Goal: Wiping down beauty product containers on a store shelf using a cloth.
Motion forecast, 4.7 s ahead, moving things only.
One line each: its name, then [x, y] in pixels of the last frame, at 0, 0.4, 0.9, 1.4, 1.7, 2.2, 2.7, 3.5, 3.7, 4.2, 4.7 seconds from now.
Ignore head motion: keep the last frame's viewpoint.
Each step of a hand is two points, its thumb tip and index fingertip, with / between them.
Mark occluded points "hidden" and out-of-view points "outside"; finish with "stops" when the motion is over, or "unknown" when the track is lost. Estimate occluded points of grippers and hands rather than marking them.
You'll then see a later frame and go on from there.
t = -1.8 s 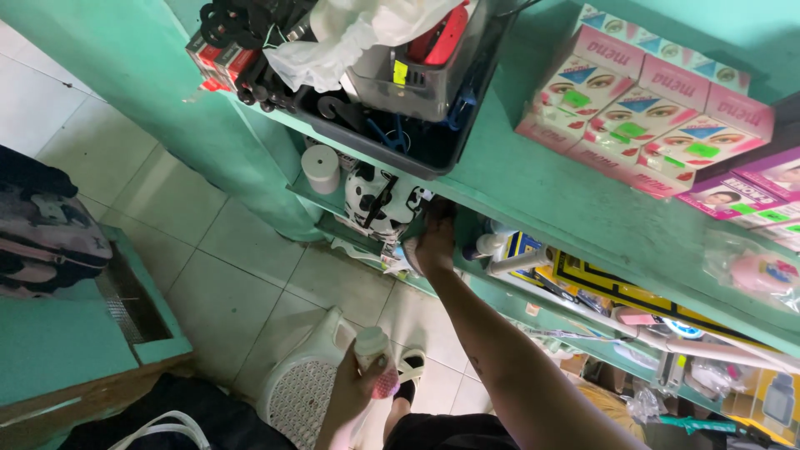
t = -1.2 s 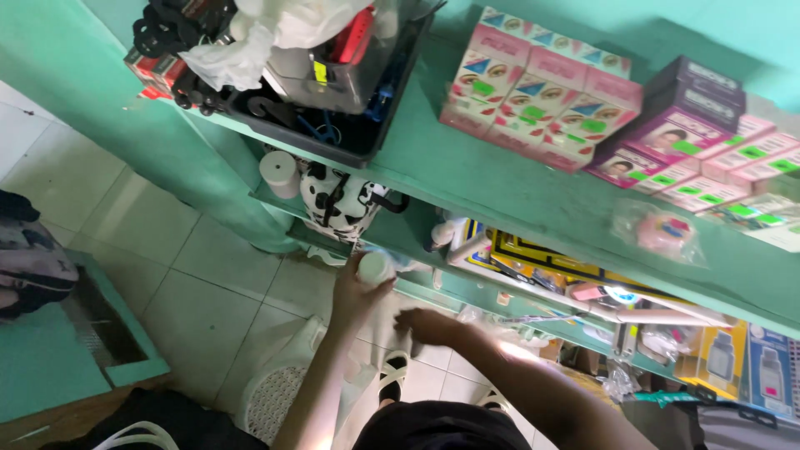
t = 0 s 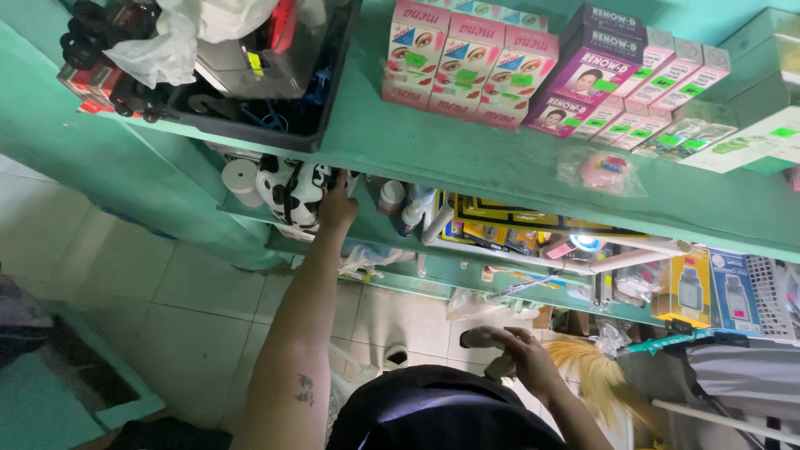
grey-beige cleaning cloth: [490, 350] [494, 347] [504, 339] [548, 361] [515, 336] [462, 292] [477, 302] [528, 290] [529, 298] [524, 344] [526, 353]
small white spray bottle: hidden hidden hidden hidden hidden [408, 254] [475, 275] [537, 306] [538, 309] [541, 314] [527, 322]
left hand: [352, 201]/[344, 162] [360, 193]/[361, 171] [370, 177]/[363, 177] [383, 153]/[376, 132] [369, 164]/[363, 147] [386, 246]/[383, 232] [478, 285]/[475, 270] [530, 320]/[515, 254] [527, 323]/[500, 253] [531, 316]/[512, 247] [528, 348]/[508, 258]
right hand: [510, 358]/[492, 331] [510, 355]/[493, 330] [526, 344]/[514, 323] [559, 332]/[557, 310] [547, 331]/[533, 322] [488, 297]/[479, 265] [496, 308]/[501, 290] [539, 321]/[543, 288] [525, 331]/[543, 301] [548, 328]/[553, 295] [549, 336]/[559, 310]

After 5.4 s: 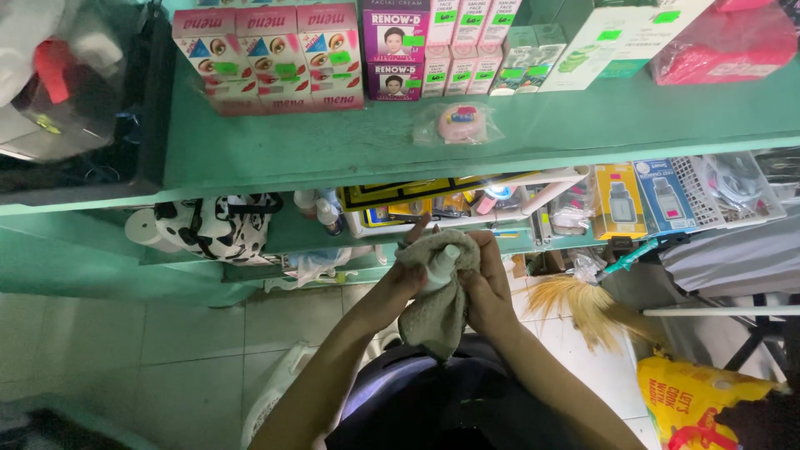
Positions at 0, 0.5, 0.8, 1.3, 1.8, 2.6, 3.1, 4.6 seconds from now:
grey-beige cleaning cloth: [436, 300] [435, 293] [433, 301] [456, 244] [403, 274] [455, 226] [381, 271] [461, 295]
small white spray bottle: [439, 269] [435, 265] [439, 280] [402, 257] [371, 243] [397, 260] [351, 261] [300, 215]
left hand: [431, 270]/[427, 219] [404, 244]/[417, 215] [419, 252]/[431, 233] [376, 251]/[410, 222] [353, 246]/[384, 230] [385, 276]/[395, 245] [356, 267]/[369, 258] [295, 161]/[285, 147]
right hand: [460, 269]/[461, 244] [453, 265]/[455, 240] [450, 267]/[451, 248] [482, 242]/[473, 213] [434, 294]/[406, 282] [455, 257]/[452, 236] [401, 332]/[368, 314] [478, 282]/[473, 274]

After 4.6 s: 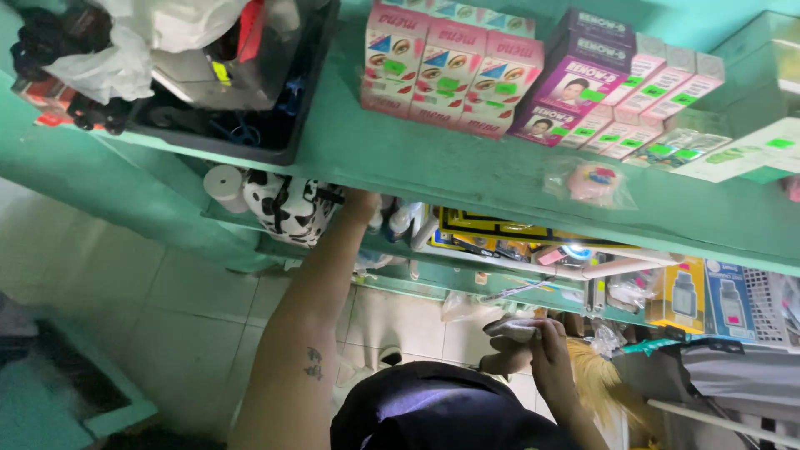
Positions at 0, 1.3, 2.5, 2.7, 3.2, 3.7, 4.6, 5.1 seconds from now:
grey-beige cleaning cloth: [511, 342] [480, 304] [510, 359] [519, 344] [520, 344] [561, 338] [585, 339] [530, 355]
clear spray bottle with pale label: hidden [476, 281] [491, 282] [471, 275] [506, 291] [559, 315] [530, 318] [495, 362]
left hand: [384, 161]/[379, 145] [483, 288]/[476, 277] [475, 252]/[491, 247] [435, 253]/[469, 237] [552, 369]/[519, 256] [514, 341]/[536, 240] [515, 300]/[545, 304] [512, 345]/[516, 339]
right hand: [533, 335]/[529, 326] [471, 331]/[492, 293] [518, 322]/[519, 301] [532, 320]/[523, 295] [520, 320]/[544, 285] [577, 299]/[546, 272] [615, 302]/[566, 280] [565, 318]/[549, 316]

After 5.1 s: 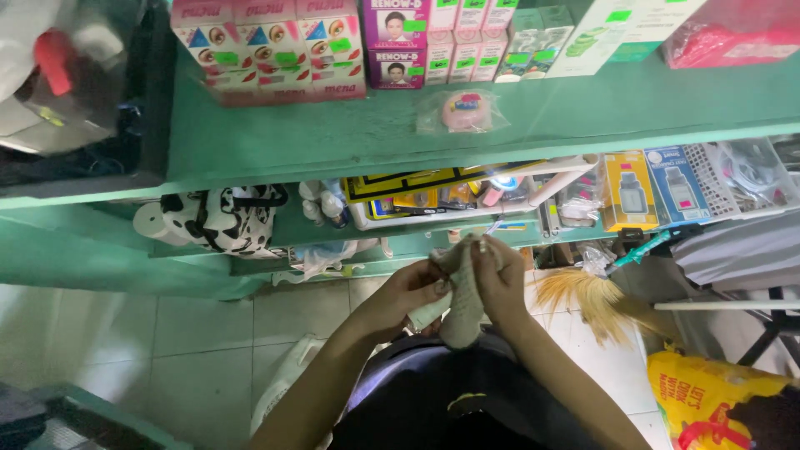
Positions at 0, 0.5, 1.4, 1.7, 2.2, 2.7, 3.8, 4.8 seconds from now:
grey-beige cleaning cloth: [462, 290] [482, 271] [463, 262] [471, 265] [481, 276] [433, 274] [438, 284] [469, 268]
clear spray bottle with pale label: [431, 306] [288, 222] hidden hidden hidden hidden hidden hidden
spray bottle with teal label: hidden hidden hidden hidden hidden hidden [411, 223] [420, 243]
left hand: [441, 286]/[448, 280] [298, 222]/[286, 215] [264, 128]/[262, 110] [273, 120]/[270, 101] [289, 113]/[288, 95] [263, 171]/[249, 159] [400, 218]/[413, 205] [400, 235]/[425, 225]
right hand: [483, 247]/[472, 250] [518, 232]/[502, 238] [487, 224]/[479, 232] [497, 230]/[488, 240] [509, 246]/[496, 247] [478, 242]/[460, 215] [440, 273]/[440, 236] [477, 297]/[455, 275]

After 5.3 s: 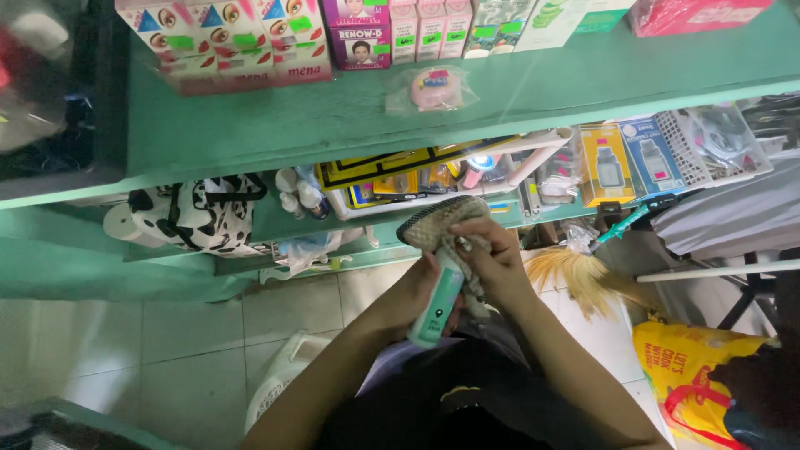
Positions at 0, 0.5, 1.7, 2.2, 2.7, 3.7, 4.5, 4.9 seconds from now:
grey-beige cleaning cloth: [448, 234] [451, 235] [446, 244] [377, 239] [388, 273] [398, 277] [421, 267] [418, 268]
spray bottle with teal label: [439, 300] [434, 302] [424, 263] [361, 243] [341, 242] hidden hidden hidden
left hand: [428, 258]/[450, 268] [427, 267]/[441, 278] [456, 286]/[406, 217] [358, 258]/[381, 236] [341, 247]/[353, 238] [251, 164]/[234, 154] [264, 110]/[257, 86] [258, 121]/[251, 99]
right hand: [465, 248]/[454, 229] [463, 253]/[458, 247] [440, 243]/[449, 211] [381, 286]/[361, 244] [378, 290]/[369, 252] [394, 283]/[391, 259] [415, 281]/[413, 257] [417, 283]/[409, 257]

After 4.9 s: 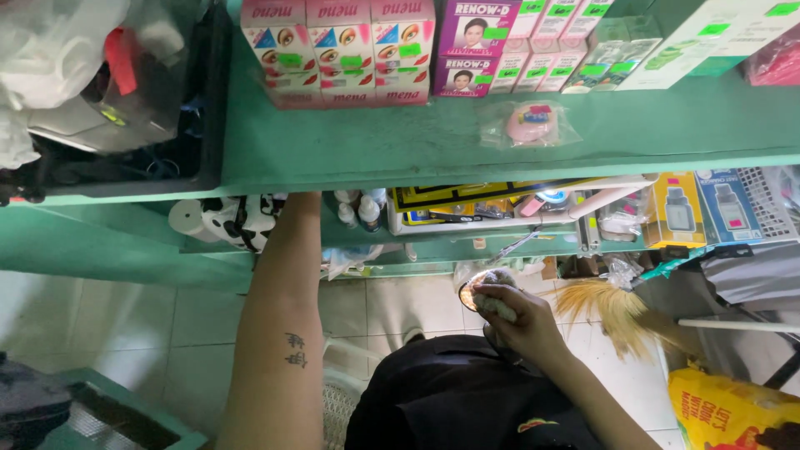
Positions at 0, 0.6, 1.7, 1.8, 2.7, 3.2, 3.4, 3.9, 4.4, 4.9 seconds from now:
grey-beige cleaning cloth: [489, 300] [480, 301] [480, 301] [478, 301] [470, 304] [467, 303] [468, 300] [475, 297] [475, 300] [480, 303]
pink jar with white lid: [346, 196] [346, 196] [349, 194] [347, 194] [324, 201] [324, 201] [324, 201] [324, 201] [324, 201] hidden
dark bottle with white cap: [369, 212] [369, 212] [369, 212] [369, 212] [364, 215] [314, 203] hidden hidden hidden hidden
left hand: [333, 129]/[328, 106] [334, 150]/[322, 128] [342, 161]/[336, 138] [339, 163]/[334, 141] [369, 215]/[358, 211] [332, 190]/[321, 192] [340, 168]/[331, 158] [339, 155]/[329, 137] [353, 218]/[343, 208] [345, 197]/[334, 184]
right hand: [486, 316]/[480, 288] [475, 320]/[470, 293] [475, 319]/[468, 291] [474, 320]/[467, 291] [466, 320]/[461, 295] [466, 320]/[458, 294] [465, 319]/[459, 294] [474, 315]/[467, 291] stops

